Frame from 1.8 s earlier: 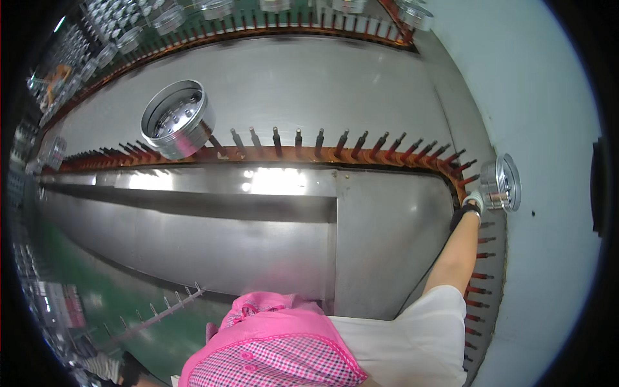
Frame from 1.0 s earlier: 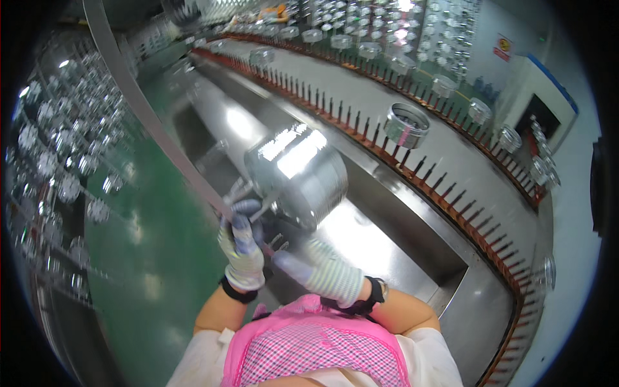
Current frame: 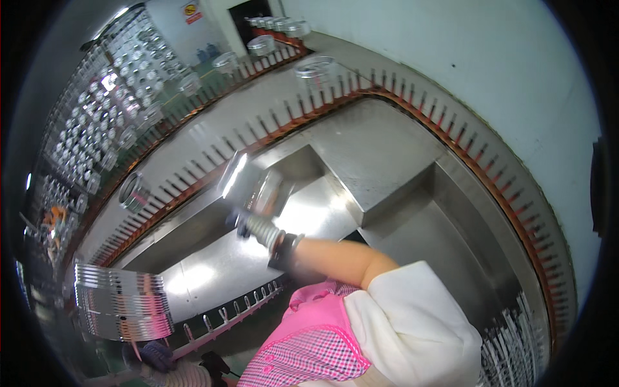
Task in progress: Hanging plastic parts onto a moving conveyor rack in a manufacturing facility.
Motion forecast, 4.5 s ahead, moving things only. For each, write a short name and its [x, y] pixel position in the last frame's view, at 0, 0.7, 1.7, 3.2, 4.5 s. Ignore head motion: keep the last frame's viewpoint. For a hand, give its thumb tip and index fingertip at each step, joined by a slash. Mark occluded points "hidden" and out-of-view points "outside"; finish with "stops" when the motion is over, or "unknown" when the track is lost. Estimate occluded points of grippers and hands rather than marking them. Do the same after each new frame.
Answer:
long gray pegged rack: [174, 354] [226, 264] [335, 181] [406, 169] [485, 141]
ribbed chrome cylindrical part: [251, 186] [496, 119] [454, 70] stops
ribbed chrome cylindrical part: [124, 303] [225, 143] [350, 66] [536, 181] [524, 122]
ribbed chrome cylindrical part: hidden hidden hidden [410, 98] [495, 90]
left hand: [134, 366]/[134, 347] [166, 262]/[162, 254] [309, 172]/[295, 171] [395, 140]/[384, 145] [490, 137]/[475, 129]
right hand: [237, 215]/[232, 223] [492, 139]/[498, 138] [438, 111]/[441, 113] [522, 169]/[520, 171] [532, 180]/[530, 181]

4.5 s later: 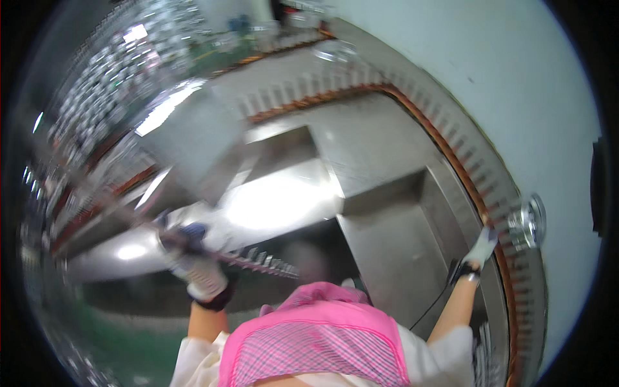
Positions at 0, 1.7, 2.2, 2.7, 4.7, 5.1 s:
long gray pegged rack: [169, 235] [270, 358] [288, 324] [252, 385] hidden hidden
ribbed chrome cylindrical part: [192, 135] hidden hidden [514, 96] stops
left hand: [171, 232]/[167, 215] [256, 359]/[280, 348] [266, 318]/[279, 318] [261, 380]/[255, 359] unknown
right hand: [485, 228]/[485, 226] [543, 353]/[546, 350] [531, 346]/[530, 347] [510, 307]/[517, 290] unknown

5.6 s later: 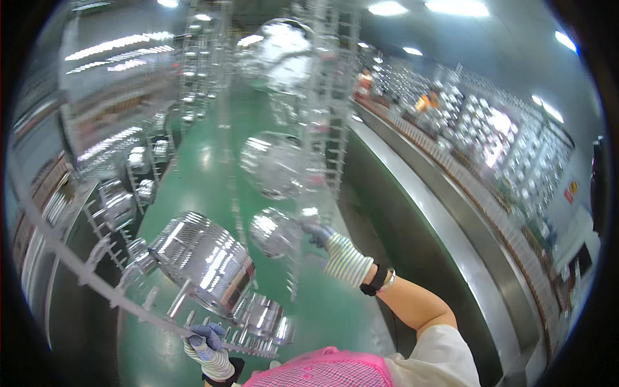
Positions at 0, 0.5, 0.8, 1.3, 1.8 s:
long gray pegged rack: [150, 317] [318, 311] [488, 290] [534, 273] [544, 280]
ribbed chrome cylindrical part: [280, 330] [438, 324] [510, 332] [486, 346] [541, 329]
ribbed chrome cylindrical part: [256, 315] [415, 301] [504, 308] [537, 305] [545, 302]
ribbed chrome cylindrical part: [201, 261] [345, 210] [523, 224] [552, 230] [565, 234]
left hand: [194, 336]/[206, 331] [307, 308]/[322, 313] [496, 274]/[490, 285] [540, 260]/[532, 270] [551, 255]/[552, 262]
right hand: [311, 253]/[308, 230] [414, 365]/[417, 359] [439, 369]/[447, 362] [478, 338]/[473, 339] [532, 328]/[529, 329]

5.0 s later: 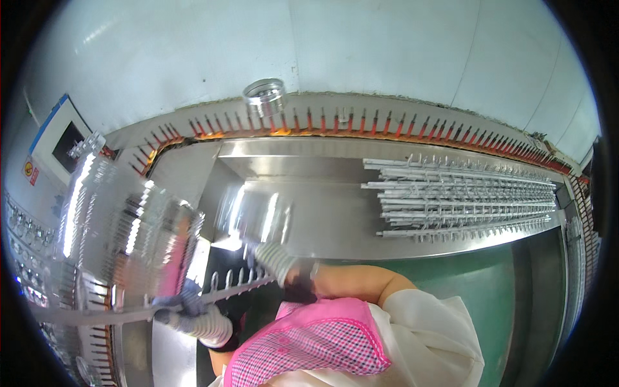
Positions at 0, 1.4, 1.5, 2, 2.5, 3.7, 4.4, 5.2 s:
long gray pegged rack: [164, 310] [211, 284] [204, 252] [179, 248] [205, 226] [268, 225] [273, 228] [276, 202]
ribbed chrome cylindrical part: [253, 217] [421, 118] [454, 108] [283, 83] stops
ribbed chrome cylindrical part: [131, 230] [85, 308] [112, 275] [152, 230] [248, 186] [525, 141] [506, 123] [456, 117]
ribbed chrome cylindrical part: hidden hidden hidden hidden [185, 85] [290, 156] [281, 151] [311, 137]
left hand: [152, 316]/[172, 299] [182, 284]/[201, 266] [183, 286]/[203, 266] [180, 245]/[189, 241] [244, 242]/[244, 236] [257, 215]/[248, 203] [264, 218]/[246, 210] [282, 192]/[273, 193]
right hand: [243, 232]/[243, 247] [427, 125]/[432, 118] [420, 127]/[425, 120] [381, 131]/[382, 127] [228, 209]/[227, 222] [513, 156]/[515, 158] [502, 150]/[503, 153] [467, 157]/[467, 155]

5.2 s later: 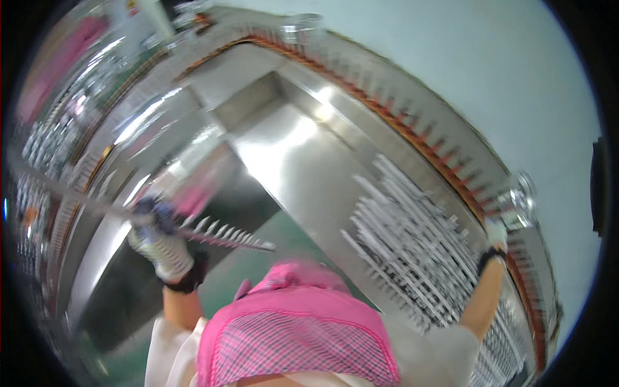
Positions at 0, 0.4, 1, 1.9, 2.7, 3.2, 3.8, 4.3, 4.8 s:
long gray pegged rack: [140, 219] [150, 225] [108, 278] [158, 315] [205, 365] [203, 371] [231, 373] [356, 376] [311, 377]
ribbed chrome cylindrical part: [174, 155] [165, 220] [166, 282] [525, 328] [547, 277] [542, 258] [537, 285] stops
ribbed chrome cylindrical part: [73, 68] [114, 114] [101, 210] [114, 219] [111, 251] [117, 264] [278, 348] outside hidden
left hand: [146, 210]/[151, 200] [179, 235]/[182, 233] [137, 293]/[121, 267] [148, 312]/[147, 304] [191, 374]/[199, 351] [189, 386]/[192, 361] [249, 381]/[238, 365] [356, 385]/[352, 369] [317, 382]/[321, 362]
right hand: [491, 225]/[493, 220] [242, 276]/[246, 248] [167, 265]/[168, 269] [516, 307]/[511, 303] [534, 274]/[528, 274] [520, 259]/[521, 257] [496, 280]/[504, 268] outside [513, 339]/[512, 335]

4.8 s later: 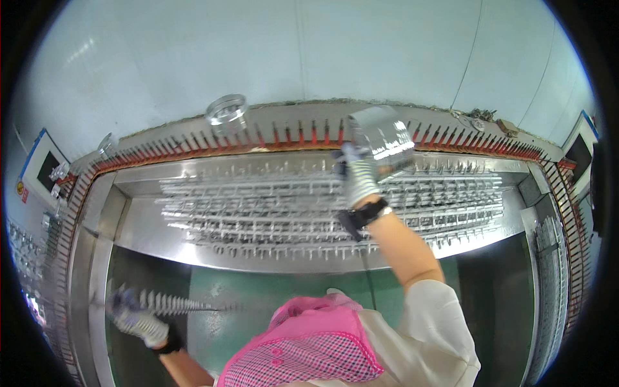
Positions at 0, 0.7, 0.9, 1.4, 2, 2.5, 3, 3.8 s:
long gray pegged rack: [121, 305] [143, 336] [141, 361] [171, 351] hidden hidden hidden hidden
ribbed chrome cylindrical part: [381, 142] [479, 117] [451, 115] [427, 121] [161, 305] stops
left hand: [118, 301]/[120, 289] [115, 350]/[109, 339] [123, 358]/[114, 347] [144, 341]/[146, 332] unknown
right hand: [350, 147]/[347, 150] [448, 135]/[444, 138] [442, 139]/[443, 140] [411, 149]/[409, 134] [267, 261]/[231, 243] outside unknown

